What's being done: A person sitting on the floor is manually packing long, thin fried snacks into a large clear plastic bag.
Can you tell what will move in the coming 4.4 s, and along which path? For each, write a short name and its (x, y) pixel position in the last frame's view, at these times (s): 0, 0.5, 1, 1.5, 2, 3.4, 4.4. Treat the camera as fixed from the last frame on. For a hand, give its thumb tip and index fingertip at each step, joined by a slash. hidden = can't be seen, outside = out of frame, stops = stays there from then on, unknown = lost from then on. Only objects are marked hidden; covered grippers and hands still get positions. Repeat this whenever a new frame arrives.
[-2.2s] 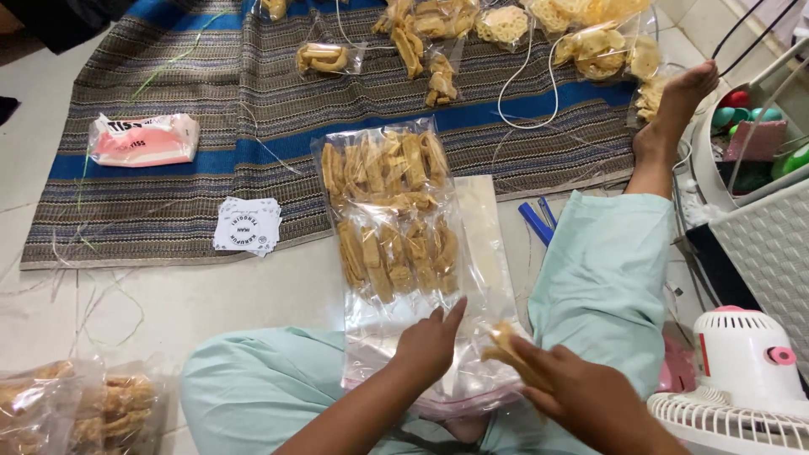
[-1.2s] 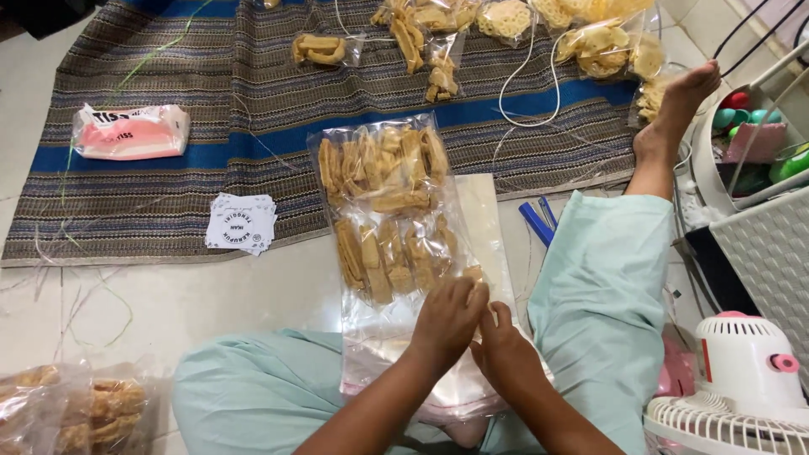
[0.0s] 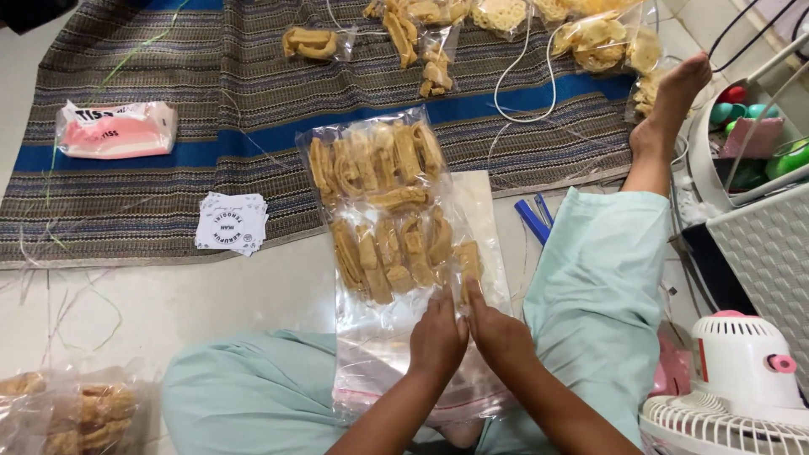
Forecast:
small packet of fried sticks: (468, 269) (464, 257) (461, 257) (449, 246) stops
left hand: (459, 319)/(446, 291) (453, 341)/(454, 301) (475, 347)/(450, 316) (472, 353)/(443, 320) (466, 359)/(435, 325) (471, 367)/(431, 324) (463, 354)/(440, 320)
right hand: (470, 319)/(476, 277) (471, 316)/(471, 281) (483, 323)/(470, 302) (464, 336)/(458, 303) (458, 349)/(431, 329) (412, 310)/(408, 316) (450, 326)/(448, 281)

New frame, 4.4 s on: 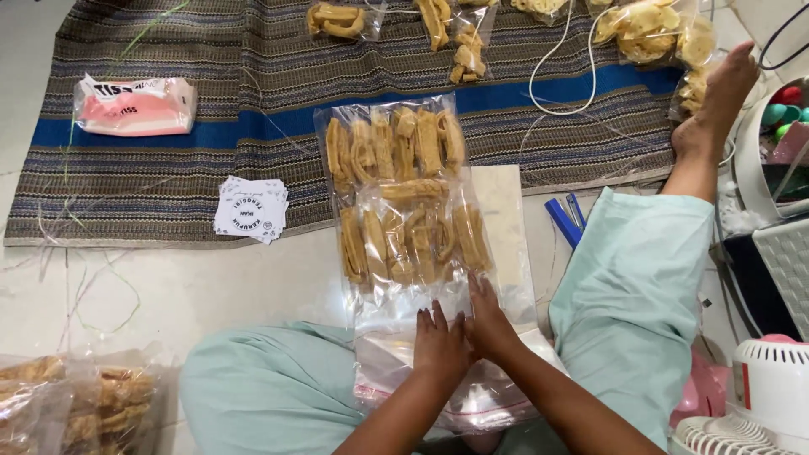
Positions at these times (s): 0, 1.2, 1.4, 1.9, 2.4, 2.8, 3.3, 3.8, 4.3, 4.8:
left hand: (480, 348)/(457, 312) (470, 344)/(436, 311) (452, 356)/(420, 319) (451, 354)/(407, 317) (450, 366)/(411, 325) (466, 360)/(427, 318) (464, 356)/(422, 312) (479, 366)/(448, 318) (482, 356)/(455, 309) (463, 366)/(430, 317)
right hand: (469, 320)/(469, 273) (429, 288)/(428, 301) (435, 327)/(415, 327) (405, 320)/(385, 293) (368, 289)/(352, 281) (413, 314)/(397, 305) (426, 320)/(406, 306) (447, 316)/(428, 288) (448, 306)/(428, 271) (412, 307)/(396, 285)

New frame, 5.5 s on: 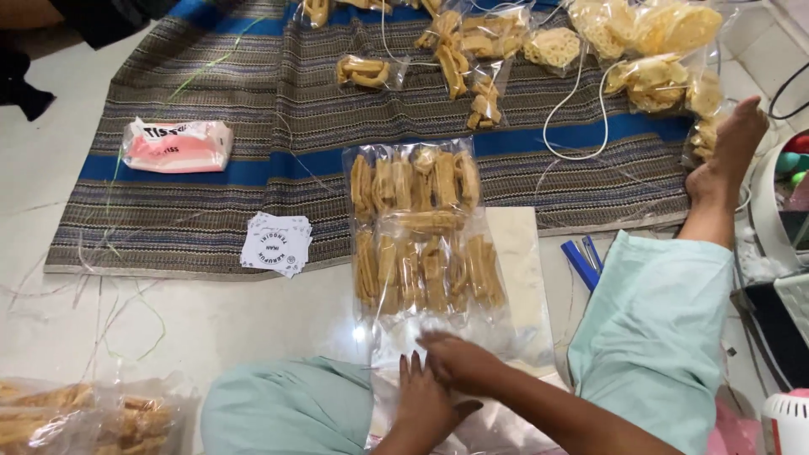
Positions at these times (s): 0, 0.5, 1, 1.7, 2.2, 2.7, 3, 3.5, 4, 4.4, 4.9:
left hand: (478, 402)/(444, 354) (488, 386)/(454, 334) (457, 350)/(458, 329) (463, 357)/(457, 320) (464, 362)/(459, 329) (475, 394)/(452, 359) (472, 401)/(450, 354) (470, 416)/(434, 366) (466, 416)/(428, 365) (471, 422)/(439, 371) (476, 419)/(441, 367)
right hand: (437, 360)/(420, 338) (455, 279)/(473, 241) (489, 364)/(495, 328) (486, 314)/(482, 309) (477, 328)/(478, 319) (459, 371)/(439, 348) (445, 337)/(418, 308) (402, 354)/(383, 332) (399, 374)/(384, 345) (371, 260)/(374, 211) (387, 277)/(384, 230)

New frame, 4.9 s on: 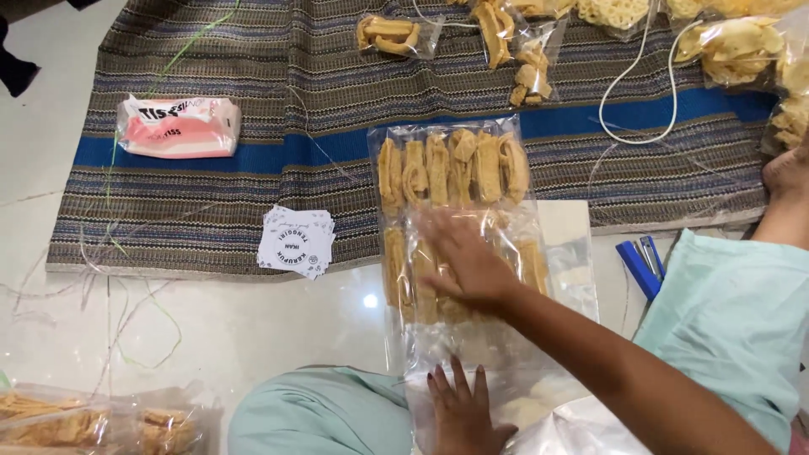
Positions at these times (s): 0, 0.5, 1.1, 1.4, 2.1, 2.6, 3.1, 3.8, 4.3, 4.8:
left hand: (514, 424)/(477, 368) (509, 434)/(471, 375) (526, 413)/(491, 351) (516, 378)/(498, 352) (505, 369)/(489, 319) (499, 364)/(492, 323) (499, 363)/(496, 318) (519, 364)/(519, 322) (518, 345)/(518, 302) (508, 364)/(513, 324)
right hand: (426, 285)/(421, 231) (445, 353)/(423, 332) (497, 352)/(477, 337) (517, 371)/(502, 342) (526, 377)/(517, 330) (503, 288)/(518, 248) (529, 346)/(524, 306) (551, 327)/(566, 298) (552, 330)/(556, 330) (495, 250)/(511, 212)

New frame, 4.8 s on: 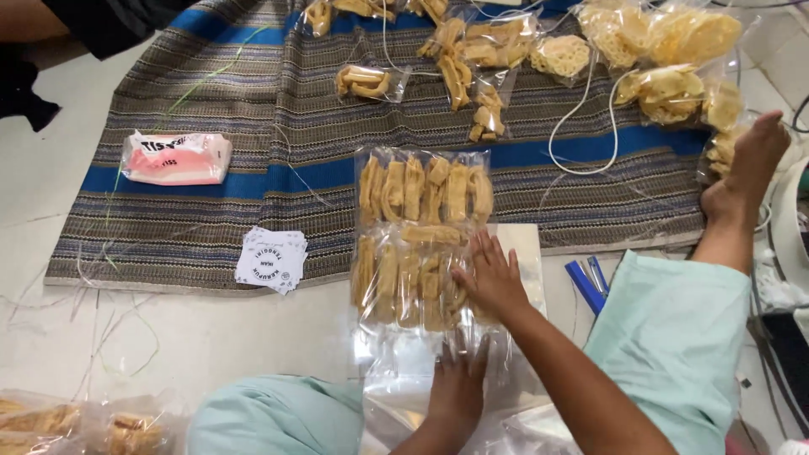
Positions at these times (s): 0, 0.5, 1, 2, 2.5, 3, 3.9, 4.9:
white printed paper label: hidden hidden hidden hidden (283, 260) (280, 260) (419, 343) (449, 368)
left hand: (475, 385)/(481, 346) (480, 429)/(458, 385) (480, 427)/(453, 371) (436, 428)/(436, 400) (363, 419)/(389, 413) (375, 407)/(396, 417) (379, 394)/(405, 391) (411, 386)/(418, 343)
right hand: (457, 270)/(474, 237) (442, 374)/(418, 360) (432, 358)/(412, 337) (454, 397)/(448, 380) (292, 289)/(292, 270) (299, 273)/(302, 270) (452, 341)/(439, 331) (430, 403)/(464, 373)

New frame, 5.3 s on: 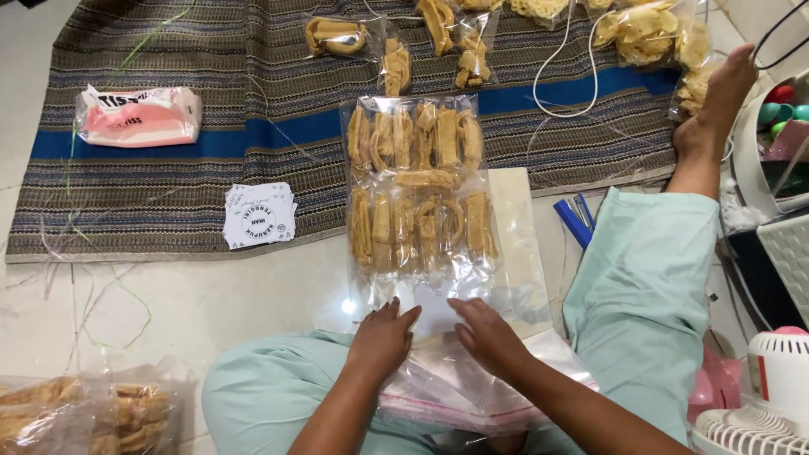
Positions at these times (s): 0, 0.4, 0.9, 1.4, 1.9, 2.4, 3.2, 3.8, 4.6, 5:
white printed paper label: (432, 310) (432, 307) (429, 308) (427, 305) (424, 305) (421, 306) stops
left hand: (407, 334)/(415, 307) (410, 335)/(416, 308) (411, 335)/(413, 306) (410, 335)/(406, 313) (409, 335)/(406, 309) (410, 336)/(404, 307) (408, 336)/(402, 297) (400, 339)/(411, 293) (399, 330)/(405, 292) (402, 330)/(400, 291)
right hand: (460, 328)/(451, 301) (448, 337)/(449, 304) (453, 334)/(427, 300) (449, 321)/(421, 297) (438, 315)/(421, 292) (430, 312)/(416, 290) (450, 328)/(421, 298) (451, 327)/(424, 301) (448, 321)/(424, 294) (439, 312)/(421, 285)

